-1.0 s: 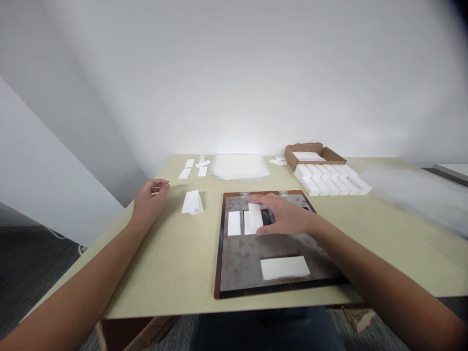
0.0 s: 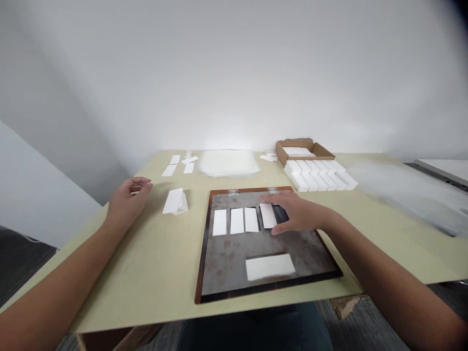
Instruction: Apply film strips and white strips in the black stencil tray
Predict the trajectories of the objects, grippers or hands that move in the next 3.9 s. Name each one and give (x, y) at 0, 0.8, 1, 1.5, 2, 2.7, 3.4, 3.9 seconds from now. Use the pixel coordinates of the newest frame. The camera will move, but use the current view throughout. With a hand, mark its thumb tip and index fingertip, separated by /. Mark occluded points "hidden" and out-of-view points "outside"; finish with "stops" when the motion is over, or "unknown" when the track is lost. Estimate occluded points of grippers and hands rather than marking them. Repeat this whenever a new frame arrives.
small stack of white strips: (268, 215) (271, 215) (273, 214) (289, 210) (181, 201) (173, 201) (167, 202) (167, 202)
left hand: (152, 185)/(147, 183) (150, 185)/(145, 183) (150, 185)/(145, 183) (152, 185)/(147, 182) (153, 186)/(152, 182) (199, 213)/(205, 200) (242, 225)/(253, 211) (242, 225)/(254, 215)
right hand: (272, 235)/(258, 199) (278, 231)/(262, 198) (283, 227)/(267, 194) (292, 225)/(278, 195) (171, 221)/(163, 190) (271, 200)/(266, 184) (292, 227)/(280, 204) (294, 226)/(282, 205)

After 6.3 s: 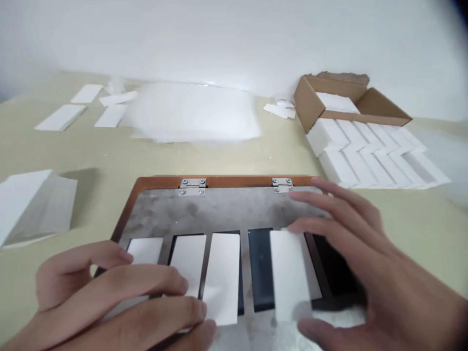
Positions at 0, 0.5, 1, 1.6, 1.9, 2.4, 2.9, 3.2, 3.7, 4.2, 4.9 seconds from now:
white rectangular strip: (290, 276) (331, 251) (269, 264) (262, 261) (263, 263) (264, 267) (260, 262) (260, 260) stops
right hand: (294, 311)/(291, 239) (327, 283)/(333, 206) (285, 301)/(276, 236) (277, 320)/(267, 237) (278, 325)/(268, 239) (286, 308)/(275, 233) (281, 302)/(266, 248) (278, 301)/(266, 248) (274, 293)/(266, 246) (269, 291)/(264, 240) (267, 288)/(265, 241)

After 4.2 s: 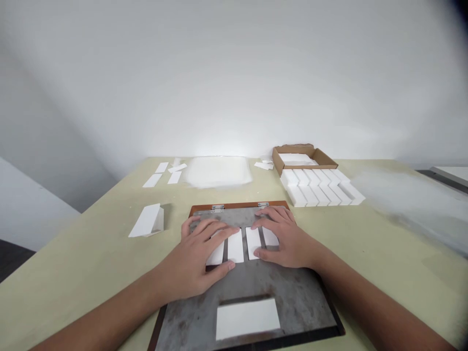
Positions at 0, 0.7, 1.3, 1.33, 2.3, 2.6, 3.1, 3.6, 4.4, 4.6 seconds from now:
left hand: (229, 260)/(239, 234) (230, 258)/(238, 237) (231, 273)/(244, 260) (232, 277)/(248, 261) (219, 260)/(234, 246) (213, 261)/(226, 245) (210, 258)/(221, 244) (207, 255)/(217, 248) stops
right hand: (257, 255)/(254, 231) (256, 253)/(254, 231) (257, 249)/(255, 231) (258, 246)/(255, 231) (268, 248)/(255, 240) (263, 256)/(253, 238) (264, 255)/(253, 239) stops

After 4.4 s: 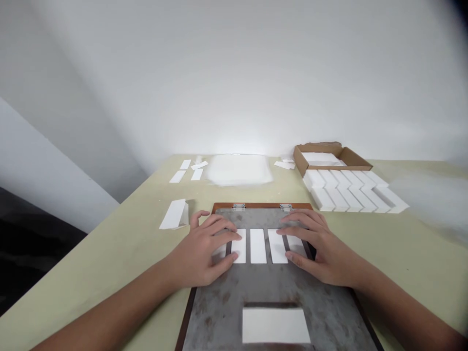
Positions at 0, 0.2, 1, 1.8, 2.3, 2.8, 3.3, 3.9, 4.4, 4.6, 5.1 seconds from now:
hinged metal stencil plate: (269, 273) (269, 273) (269, 273) (269, 273) (269, 273) (269, 273) (269, 273) (295, 210) (263, 163) stops
left hand: (232, 252)/(239, 244) (233, 252)/(240, 245) (220, 251)/(232, 244) (243, 257)/(245, 242) (244, 258)/(245, 243) (246, 265)/(250, 245) (269, 347)/(282, 327) (286, 216)/(268, 205) (271, 127)/(260, 125) (268, 139)/(262, 128) (273, 246)/(278, 232)
right hand: (290, 253)/(279, 237) (289, 254)/(279, 238) (291, 252)/(280, 235) (290, 251)/(280, 236) (289, 252)/(280, 236) (291, 247)/(282, 233) (308, 216)/(300, 215) (361, 192)/(341, 186) (295, 231)/(291, 212) (286, 250)/(282, 221) (284, 262)/(279, 225)

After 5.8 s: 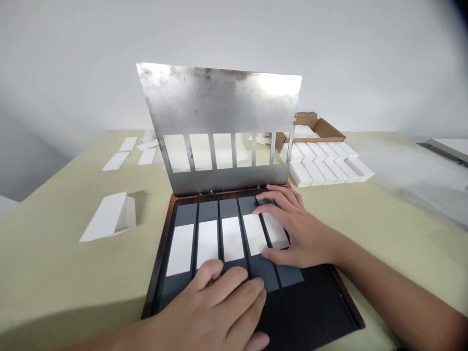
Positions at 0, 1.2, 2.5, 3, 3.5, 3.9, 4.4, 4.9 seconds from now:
left hand: (270, 324)/(262, 297) (269, 329)/(268, 301) (264, 327)/(272, 305) (263, 325)/(271, 306) (264, 326)/(272, 305) (265, 326)/(272, 304) (266, 328)/(273, 305) (266, 331)/(269, 308)
right hand: (265, 253)/(256, 215) (263, 254)/(257, 218) (264, 249)/(258, 206) (283, 259)/(269, 212) stops

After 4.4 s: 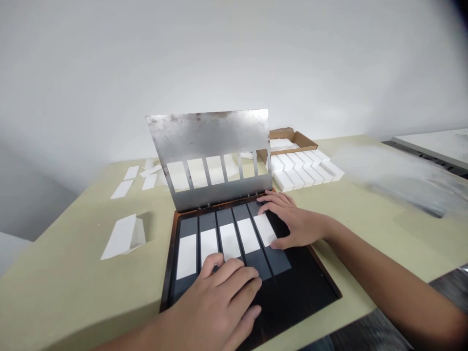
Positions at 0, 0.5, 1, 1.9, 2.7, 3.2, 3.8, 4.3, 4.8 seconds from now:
white rectangular strip: (265, 230) (264, 230) (264, 231) (216, 245) stops
left hand: (261, 306)/(265, 288) (260, 307)/(263, 290) (254, 309)/(258, 291) (162, 295)/(171, 280) outside/(179, 323) (166, 309)/(178, 294) (157, 306)/(171, 290) (167, 324)/(185, 289) (167, 301)/(186, 281)
right hand: (272, 250)/(260, 218) (272, 251)/(260, 217) (272, 250)/(259, 216) (171, 342)/(174, 255) (178, 275)/(172, 239) (171, 300)/(170, 237) (179, 284)/(175, 240) (190, 258)/(178, 242) (192, 274)/(169, 243)

